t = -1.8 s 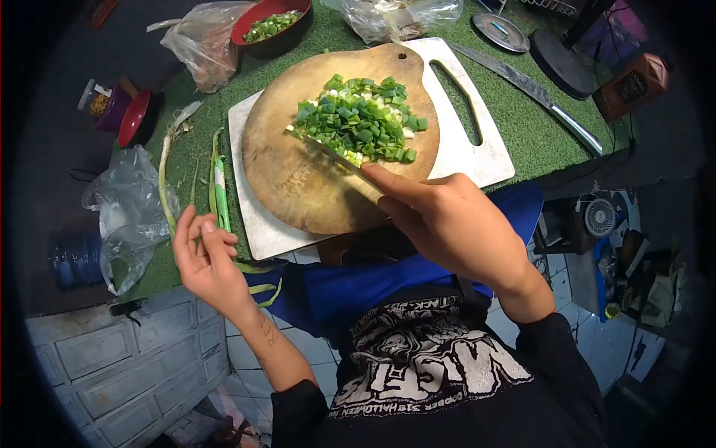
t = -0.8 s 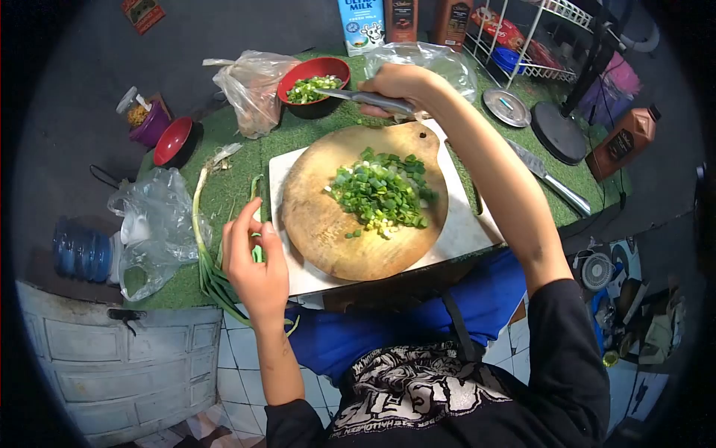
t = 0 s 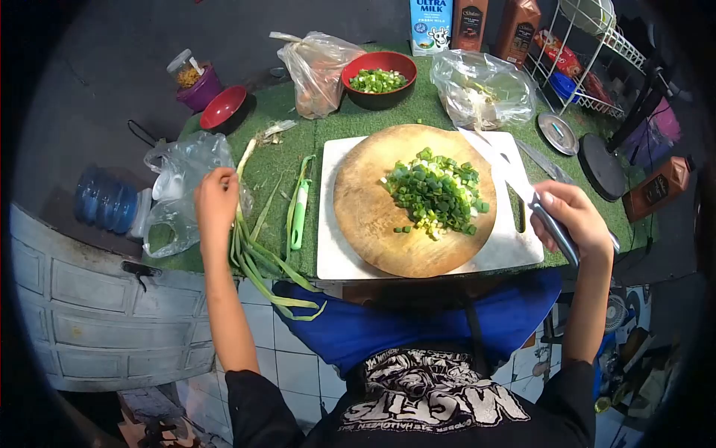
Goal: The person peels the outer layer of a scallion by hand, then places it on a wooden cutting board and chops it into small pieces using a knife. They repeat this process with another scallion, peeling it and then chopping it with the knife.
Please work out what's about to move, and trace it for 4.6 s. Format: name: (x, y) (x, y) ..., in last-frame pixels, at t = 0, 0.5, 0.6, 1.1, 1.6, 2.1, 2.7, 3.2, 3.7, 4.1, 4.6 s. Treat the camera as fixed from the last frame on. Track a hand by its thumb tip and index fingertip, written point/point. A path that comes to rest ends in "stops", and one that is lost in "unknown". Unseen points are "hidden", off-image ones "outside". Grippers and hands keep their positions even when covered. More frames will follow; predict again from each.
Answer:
whole scallion with roots: (238, 218) (236, 214) (223, 209) (91, 290) (249, 306) (307, 285) (307, 276) (314, 265) (292, 265) (291, 267) (306, 273)
left hand: (234, 176)/(231, 171) (237, 176)/(230, 176) (220, 165)/(216, 166) (68, 255)/(63, 245) (253, 320)/(235, 296) (307, 300)/(309, 275) (286, 271)/(304, 253) (299, 269)/(316, 253) (280, 275)/(288, 262) (279, 276)/(283, 265) (288, 272)/(297, 264)
right hand: (544, 192)/(527, 201) (538, 216)/(540, 196) (532, 218)/(535, 196) (518, 200)/(526, 173) (294, 343)/(277, 301) (334, 309)/(324, 296) (338, 280)/(337, 269) (348, 230)/(342, 229) (390, 181)/(383, 170) (503, 75)/(502, 70) (370, 343)/(363, 309)

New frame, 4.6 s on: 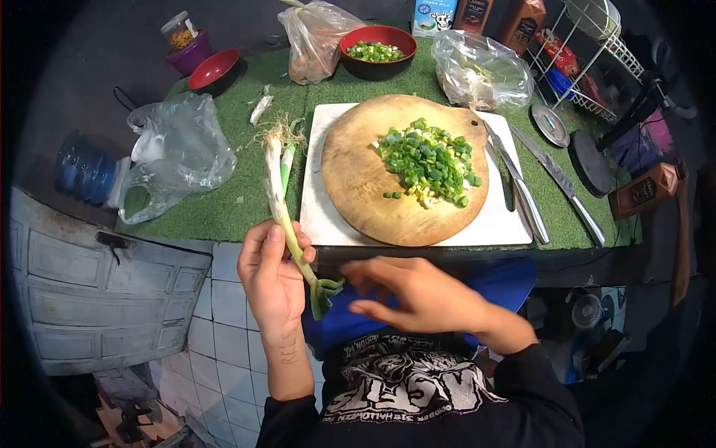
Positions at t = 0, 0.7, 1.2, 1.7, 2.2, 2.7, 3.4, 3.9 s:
whole scallion with roots: (289, 233) (285, 242) (284, 240) (287, 232) (286, 233) (290, 231) (296, 257) (287, 249)
thin papery scallion skin: hidden hidden hidden (256, 214) (259, 230) (246, 252) (509, 49) hidden
left hand: (269, 230)/(280, 222) (254, 234)/(258, 225) (255, 231)/(257, 224) (260, 230)/(261, 222) (262, 249)/(264, 238) (245, 267)/(251, 252) (503, 48)/(500, 47) (468, 49)/(480, 34)
right hand: (356, 312)/(349, 276) (315, 285)/(311, 276) (311, 274)/(305, 273) (310, 269)/(305, 264) (300, 256)/(295, 265) (298, 252)/(294, 260) (304, 266)/(303, 265) (301, 267)/(302, 271)

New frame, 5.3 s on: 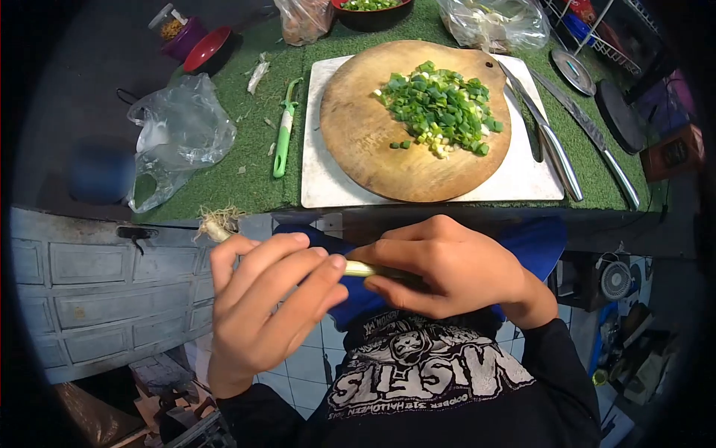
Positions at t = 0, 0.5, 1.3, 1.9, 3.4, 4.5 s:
whole scallion with roots: (352, 269) (369, 270) (370, 267) (378, 265) (372, 272) (395, 260)
left hand: (342, 298)/(323, 262) (353, 283)/(347, 262) (359, 271)/(342, 261) (368, 286)/(360, 250) (348, 267)/(345, 263) (372, 280)/(380, 257)
right hand: (378, 287)/(367, 267) (411, 283)/(423, 267) (411, 277)/(403, 258) (430, 289)/(429, 255) (423, 279)/(425, 245) (417, 269)/(419, 232)

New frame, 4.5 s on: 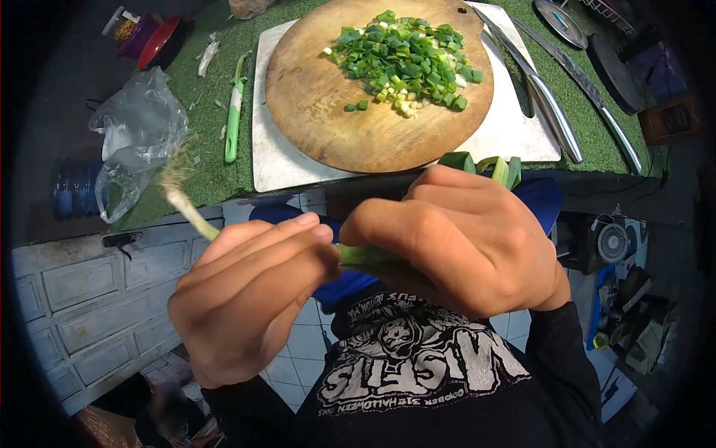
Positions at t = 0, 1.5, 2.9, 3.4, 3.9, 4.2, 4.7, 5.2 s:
whole scallion with roots: (345, 255) (331, 226) (331, 236) (334, 211) (345, 187) (358, 179) (370, 198) (365, 205)
green outer scallion leaf: hidden (347, 313) (214, 262) (175, 229) (151, 198) (137, 199) (123, 205) (121, 207)
left hand: (322, 280)/(324, 254) (299, 258)/(291, 252) (244, 246)/(222, 237) (183, 219)/(179, 212) (147, 202)/(147, 197) (132, 203)/(135, 201) (118, 207)/(122, 206) (118, 209)/(121, 208)
right hand: (378, 262)/(367, 220) (381, 239)/(375, 192) (419, 239)/(389, 195) (436, 216)/(410, 175) (476, 189)/(444, 151) (502, 180)/(474, 133) (541, 189)/(501, 136) (527, 195)/(500, 140)

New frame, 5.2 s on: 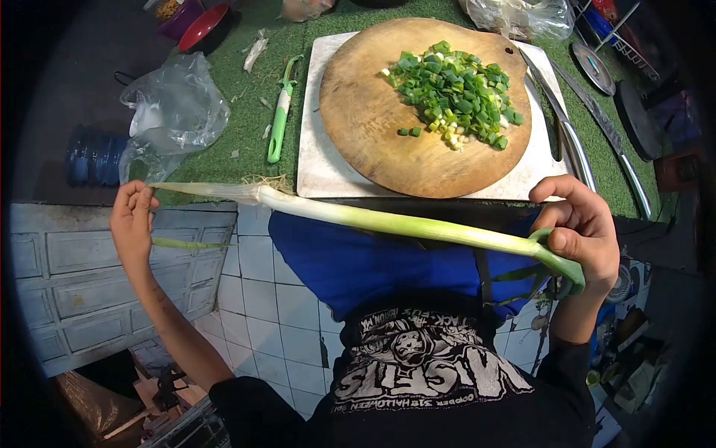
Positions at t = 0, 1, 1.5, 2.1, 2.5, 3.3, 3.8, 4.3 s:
whole scallion with roots: (414, 226) (416, 265) (426, 272) (546, 184) (627, 151) (613, 152) stops
green outer scallion leaf: (148, 187) (261, 180) (233, 201) (197, 208) (196, 239) (391, 219) (495, 220) (601, 270)
left hand: (144, 188)/(147, 188) (288, 197)/(266, 167) (228, 184)/(232, 174) (183, 176)/(185, 165) (157, 199)/(164, 180) outside (459, 242)/(451, 188) (567, 269)/(586, 249)
right hand: (553, 235)/(535, 183) (527, 302)/(563, 259) (563, 301)/(618, 229) (638, 269)/(671, 194) (656, 215)/(676, 184) (434, 299)/(433, 195) (491, 249)/(475, 215) (613, 177)/(621, 167)

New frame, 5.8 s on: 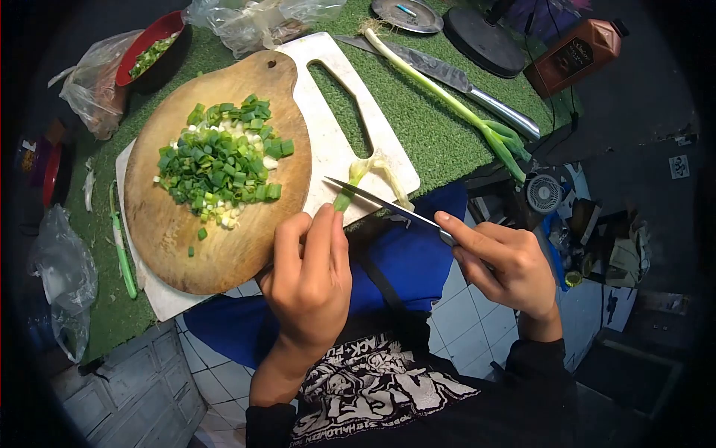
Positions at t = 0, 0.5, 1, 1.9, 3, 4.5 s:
steel kitchen knife: (423, 221) (403, 217) (401, 214) outside (423, 108) (234, 269)
green outer scallion leaf: (345, 198) (342, 199) (338, 230) (318, 299) (216, 297) (166, 280)
pale scallion sheath offcut: hidden hidden (392, 169) (332, 7) outside outside
left hand: (332, 223)/(327, 210) (335, 219)/(331, 211) (327, 239)/(324, 230) (317, 302)/(312, 296) (215, 312)/(210, 291) (169, 277)/(159, 271)
right hand: (459, 257)/(440, 213) (443, 268)/(425, 216) (440, 263)/(425, 214) outside (416, 122)/(426, 102) (290, 319)/(227, 274)

